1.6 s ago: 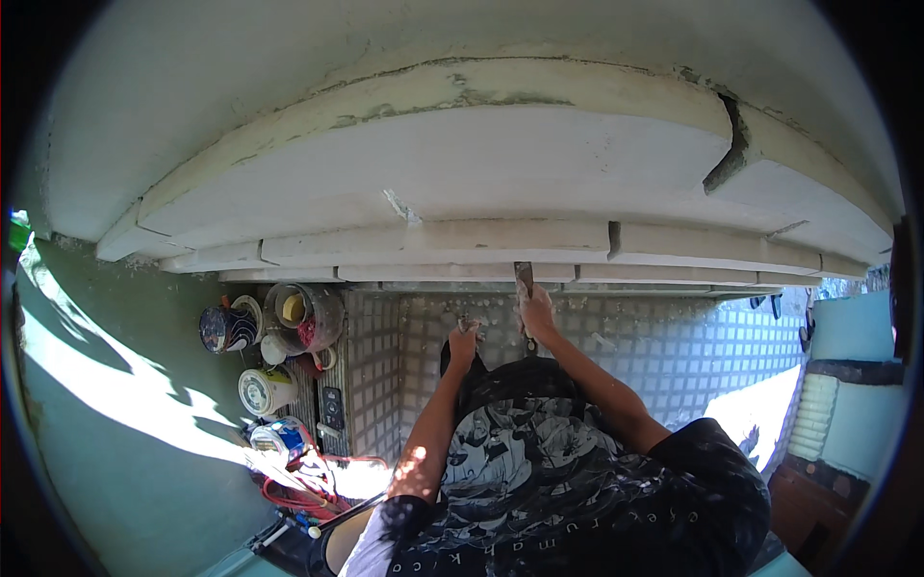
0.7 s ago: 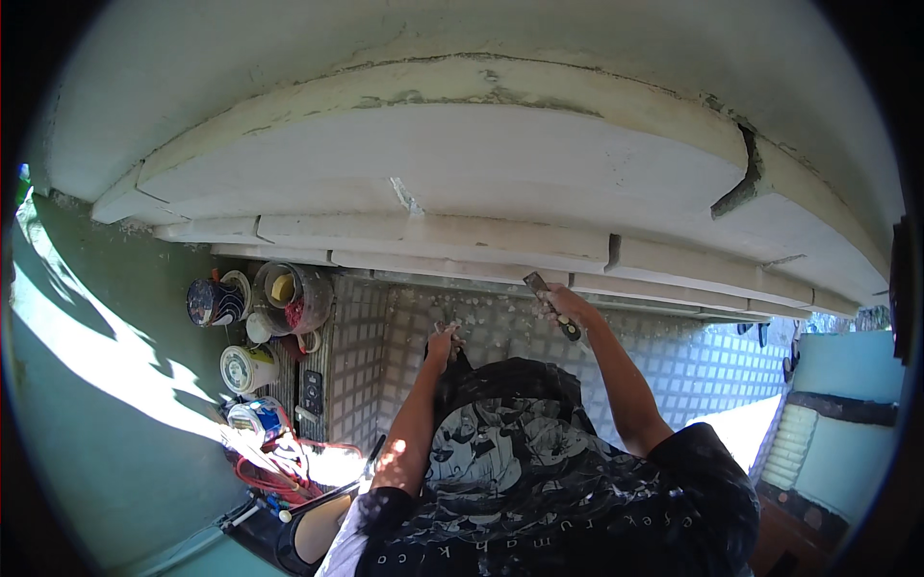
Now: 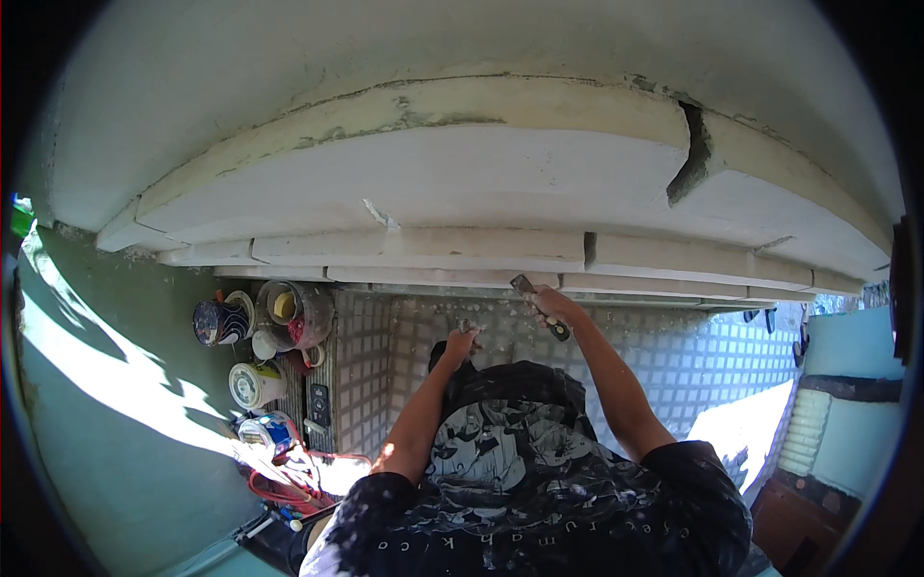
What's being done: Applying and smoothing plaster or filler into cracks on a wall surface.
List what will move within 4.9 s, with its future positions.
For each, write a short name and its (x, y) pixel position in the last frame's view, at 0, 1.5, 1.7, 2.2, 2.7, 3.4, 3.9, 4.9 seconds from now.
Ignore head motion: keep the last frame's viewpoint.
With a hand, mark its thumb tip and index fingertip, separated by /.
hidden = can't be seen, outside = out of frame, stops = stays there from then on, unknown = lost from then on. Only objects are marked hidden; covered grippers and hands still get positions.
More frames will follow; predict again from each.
putty knife with black and yellow handle: (540, 307) (515, 306) (510, 305) (510, 307) (504, 307) (505, 311) (506, 302) (517, 309)
scraper with round plaster-stained handle: (469, 335) (386, 360) (368, 379) (358, 365) (348, 299) (444, 262) stops
left hand: (474, 329)/(479, 331) (383, 348)/(389, 344) (365, 368)/(369, 362) (361, 359)/(365, 357) (359, 282)/(349, 278) (440, 265)/(445, 246) stops
right hand: (524, 297)/(527, 304) (509, 325)/(517, 288) (499, 321)/(510, 288) (496, 323)/(499, 293) (492, 322)/(504, 289) (493, 328)/(507, 293) (496, 318)/(511, 285) (506, 324)/(519, 291)

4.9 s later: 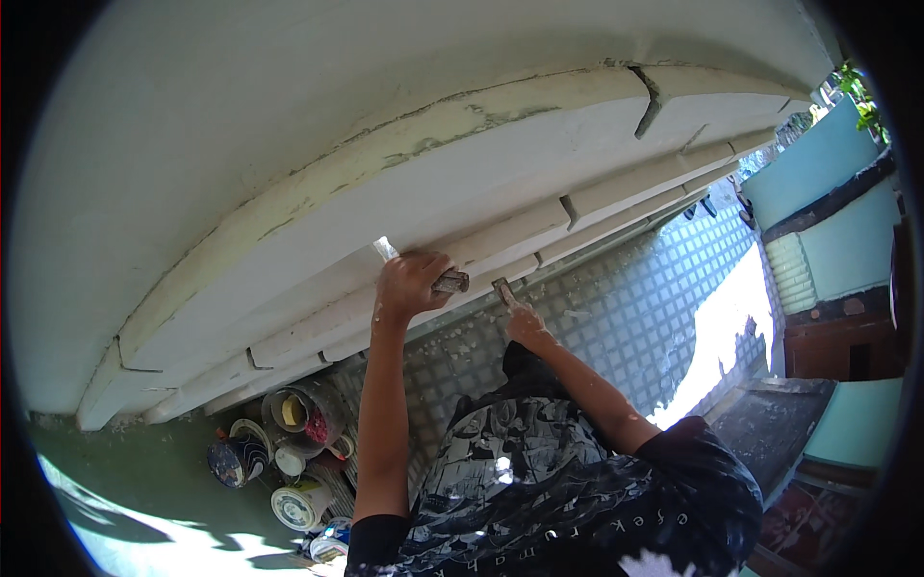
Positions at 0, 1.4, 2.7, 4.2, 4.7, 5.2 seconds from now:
putty knife with black and yellow handle: (511, 303) (498, 304) (466, 341) (505, 288) (439, 316) (454, 345)
scraper with round plaster-stained handle: (449, 281) (457, 279) (445, 281) (477, 328) (453, 460) hidden
left hand: (445, 287)/(446, 264) (450, 279)/(450, 263) (445, 279)/(441, 264) (477, 331)/(465, 323) (444, 457)/(444, 452) (405, 364)/(392, 342)
right hand: (509, 320)/(505, 286) (501, 320)/(490, 290) (473, 365)/(449, 337) (517, 300)/(508, 290) (454, 325)/(429, 322) (467, 359)/(443, 355)

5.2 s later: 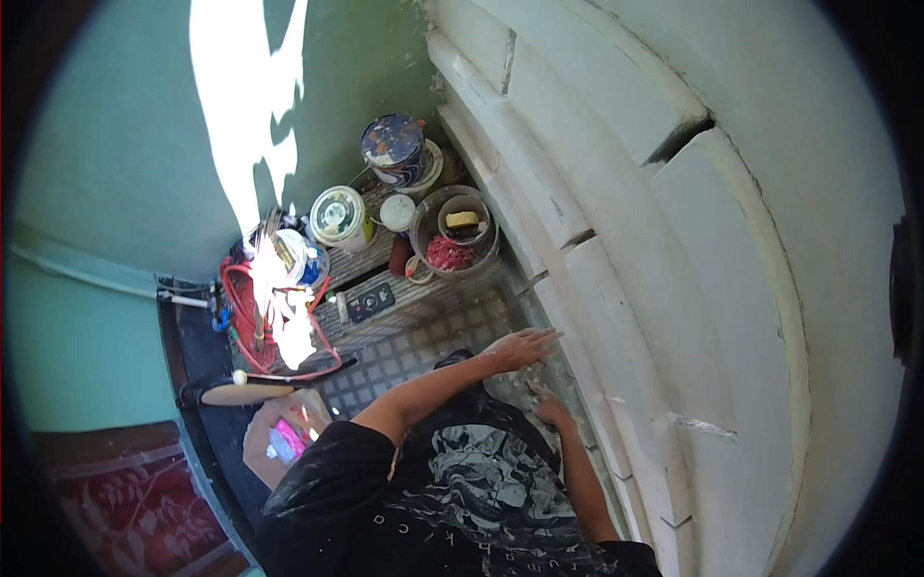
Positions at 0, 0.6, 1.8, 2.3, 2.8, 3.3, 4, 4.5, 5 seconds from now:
putty knife with black and yellow handle: (539, 394) (536, 445) (521, 457) (512, 462) (524, 424) (522, 394) (541, 488) outside outside
scraper with round plaster-stained handle: hidden hidden hidden hidden (489, 346) (506, 286) (550, 292) (595, 418) (629, 537)
left hand: (528, 359)/(553, 347) (526, 314)/(544, 291) (505, 278)/(522, 258) (464, 178)/(465, 160) (483, 347)/(500, 347) (512, 285)/(542, 273) (543, 279)/(593, 266) (598, 407)/(641, 399) (629, 523)/(661, 541)
right hand: (526, 408)/(527, 382) (523, 441)/(544, 426) (509, 450)/(529, 440) (499, 458)/(522, 445) (511, 425)/(540, 414) (509, 412)/(536, 388) (522, 490)/(552, 484) outside outside

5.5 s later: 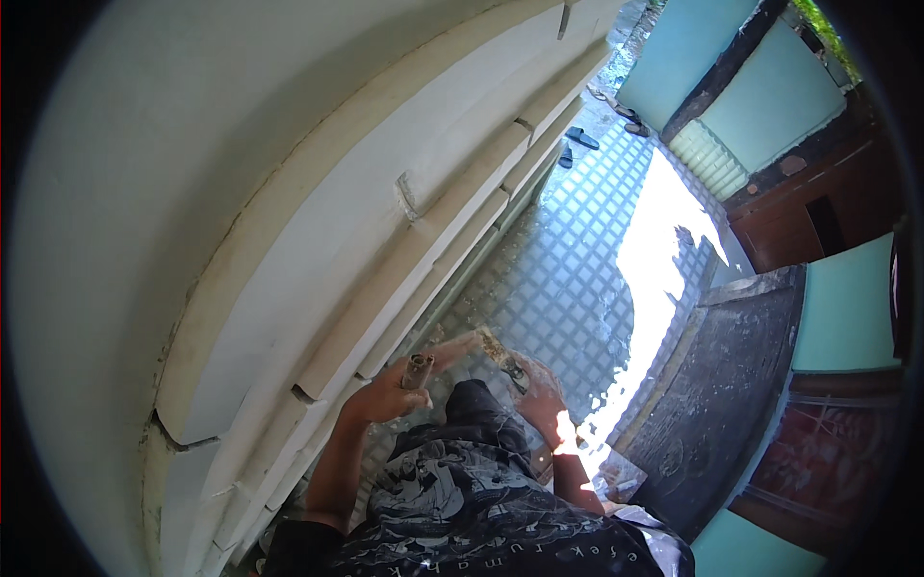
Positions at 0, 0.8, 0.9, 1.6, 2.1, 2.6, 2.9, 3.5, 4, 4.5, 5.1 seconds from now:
putty knife with black and yellow handle: (502, 359) (515, 276) (525, 275) (559, 297) (582, 303) (487, 291) (424, 339) (474, 394) (503, 452) (559, 382) (593, 323)
scraper with round plaster-stained handle: (416, 371) (361, 415) (364, 406) (498, 257) (445, 392) (387, 445) (380, 446) (388, 398) (394, 362) (453, 270) (493, 210)
left hand: (423, 392)/(443, 339) (354, 416)/(362, 368) (359, 409)/(367, 362) (483, 259)/(491, 241) (443, 386)/(455, 372) (388, 430)/(382, 431) (376, 419)/(369, 419) (376, 400)/(395, 380) (410, 374)/(437, 352) (448, 262)/(484, 234) (486, 212)/(510, 188)
right hand: (509, 384)/(515, 353) (514, 312)/(524, 274) (524, 312)/(534, 274) (556, 337)/(566, 298) (570, 336)/(581, 305) (482, 328)/(485, 286) (437, 371)/(427, 334) (469, 426)/(476, 391) (485, 476)/(506, 450) (550, 411)/(560, 385) (586, 350)/(596, 322)

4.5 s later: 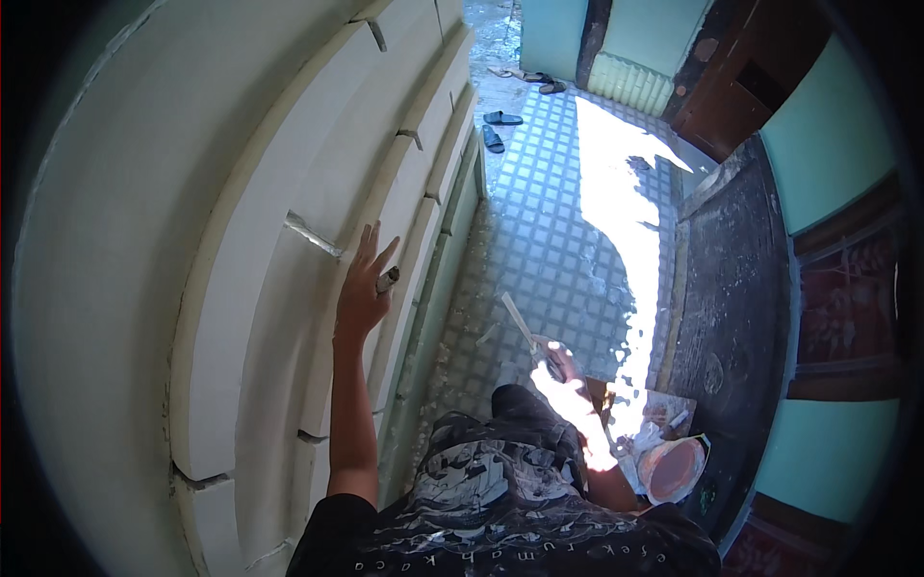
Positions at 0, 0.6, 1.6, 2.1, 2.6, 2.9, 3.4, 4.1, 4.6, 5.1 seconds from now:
putty knife with black and yellow handle: (534, 342) (545, 274) (479, 86) (479, 55) (485, 70) (479, 90) (445, 197) (348, 46) outside outside
scraper with round plaster-stained handle: (387, 280) (407, 215) (404, 204) (426, 176) (449, 158) (459, 171) (441, 290) (424, 393) (415, 361) (447, 205)
left hand: (382, 275)/(398, 238) (402, 220)/(413, 190) (419, 194)/(425, 178) (435, 168)/(438, 163) (458, 150)/(457, 140) (468, 161)/(469, 151) (448, 273)/(443, 264) (430, 371)/(410, 366) (426, 351)/(406, 344) (440, 188)/(429, 183)
right hand: (537, 372)/(536, 344) (548, 301)/(548, 271) (482, 101)/(483, 82) (486, 65)/(482, 55) (504, 75)/(486, 66) (500, 95)/(471, 87) (465, 189)/(435, 185) (389, 60)/(353, 34) outside outside

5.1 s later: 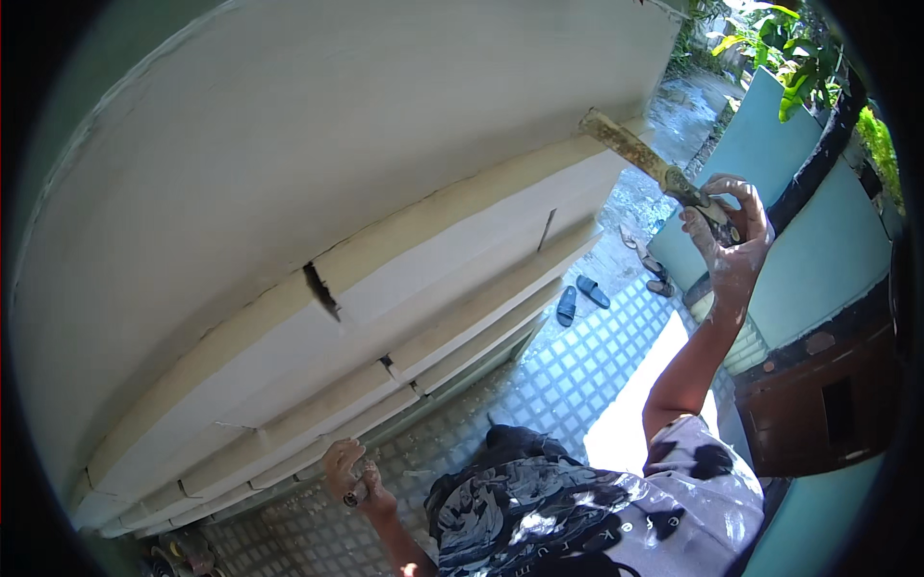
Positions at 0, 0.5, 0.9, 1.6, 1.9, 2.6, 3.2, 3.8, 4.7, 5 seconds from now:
putty knife with black and yellow handle: (671, 179) (686, 146) (688, 152) (669, 148) (668, 155) (631, 156) (591, 206) (479, 230) (416, 313) (366, 292)
scraper with round plaster-stained handle: (355, 492) (418, 372) (378, 361) (382, 349) (380, 351) (394, 340) (476, 403) (450, 447) (399, 477) (398, 475)
left hand: (367, 466)/(361, 453) (385, 359)/(397, 304) (354, 334)/(358, 333) (361, 325)/(365, 333) (358, 326)/(364, 338) (376, 313)/(382, 321) (461, 376)/(466, 387) (443, 427)/(443, 428) (397, 462)/(397, 462) (399, 458)/(403, 461)
right hand: (684, 212)/(707, 191) (711, 147)/(732, 156) (715, 155)/(738, 162) (698, 151)/(729, 160) (703, 155)/(732, 163) (655, 154)/(687, 152) (579, 226)/(615, 192) (457, 246)/(529, 212) (389, 275)/(550, 320) (385, 292)/(431, 281)

